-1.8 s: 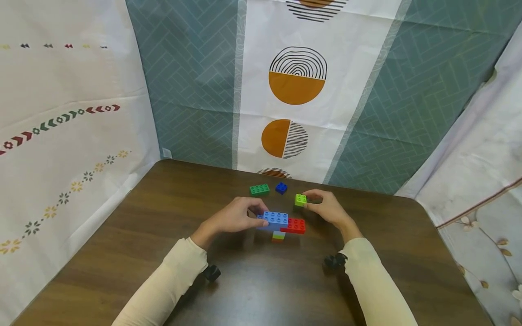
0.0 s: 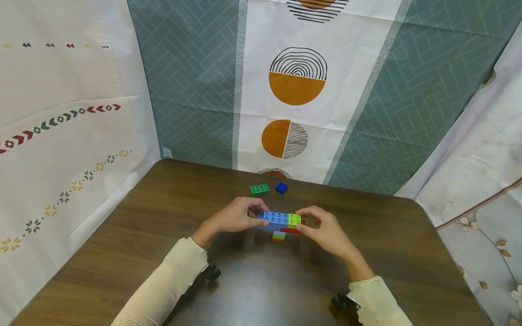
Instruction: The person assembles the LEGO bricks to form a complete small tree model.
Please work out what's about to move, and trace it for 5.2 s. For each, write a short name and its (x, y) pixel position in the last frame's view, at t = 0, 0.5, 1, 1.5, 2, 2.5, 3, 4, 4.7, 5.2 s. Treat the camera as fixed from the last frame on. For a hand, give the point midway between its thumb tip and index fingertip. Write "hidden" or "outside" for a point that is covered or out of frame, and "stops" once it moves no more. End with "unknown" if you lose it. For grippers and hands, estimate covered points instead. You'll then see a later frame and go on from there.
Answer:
long dark green LEGO brick: (259, 189) (259, 189) (259, 189) (259, 189) (259, 189) (259, 189) (260, 189) (257, 192) (277, 202) (284, 212)
left hand: (266, 220) (266, 220) (266, 220) (266, 221) (259, 204) (251, 187) (250, 190) (248, 193) (265, 204) (272, 213)

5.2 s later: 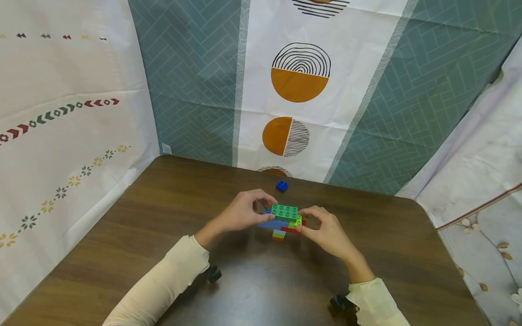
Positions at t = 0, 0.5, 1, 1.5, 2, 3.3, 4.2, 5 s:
small lime green LEGO brick: (297, 222) (297, 222) (294, 225) (293, 225) (293, 226) (293, 226) (291, 223) (286, 224)
long dark green LEGO brick: (285, 212) (285, 214) (285, 213) (285, 213) (285, 214) (285, 214) (279, 214) (273, 216)
left hand: (273, 212) (273, 214) (272, 214) (273, 214) (273, 214) (273, 214) (267, 215) (261, 215)
right hand: (295, 222) (295, 221) (292, 217) (292, 217) (292, 218) (291, 217) (295, 199) (291, 184)

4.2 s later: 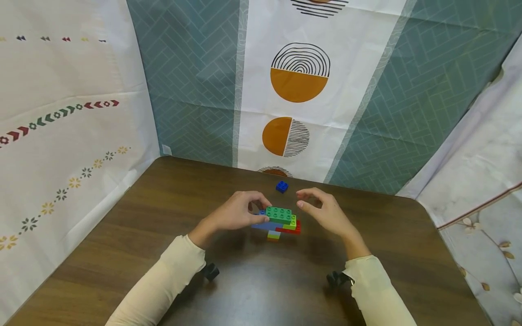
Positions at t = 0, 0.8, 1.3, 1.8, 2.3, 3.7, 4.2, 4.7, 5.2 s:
small dark blue LEGO brick: (281, 187) (281, 187) (281, 186) (281, 187) (287, 186) (289, 203) (281, 209) stops
right hand: (296, 199) (291, 184) (284, 188) (282, 187) (288, 186) (292, 203) (284, 211) stops

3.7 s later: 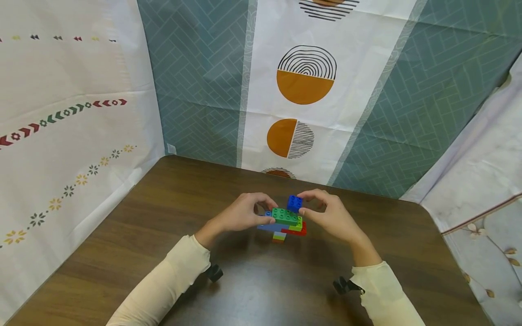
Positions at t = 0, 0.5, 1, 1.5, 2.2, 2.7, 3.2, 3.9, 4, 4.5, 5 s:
small lime green LEGO brick: (297, 225) (296, 227) (296, 227) (296, 227) (296, 228) (297, 229) (296, 228) (296, 227) (296, 225) (297, 216) (299, 210)
long dark green LEGO brick: (285, 216) (282, 218) (282, 218) (282, 218) (285, 221) (285, 221) (285, 221) (286, 219) (286, 217) (288, 207) (289, 203)
small dark blue LEGO brick: (294, 204) (287, 210) (287, 211) (287, 212) (288, 211) (288, 211) (288, 211) (288, 209) (288, 208) (289, 199) (290, 195)
multicolored LEGO tree assembly: (281, 228) (280, 229) (281, 228) (281, 229) (281, 229) (281, 229) (281, 229) (281, 228) (282, 226) (283, 222) (286, 218)
left hand: (273, 216) (274, 216) (274, 216) (276, 214) (281, 210) (281, 210) (281, 210) (280, 208) (280, 207) (278, 204) (281, 200)
right hand: (297, 204) (289, 212) (289, 213) (288, 213) (288, 214) (287, 214) (288, 214) (288, 211) (289, 209) (292, 206) (293, 203)

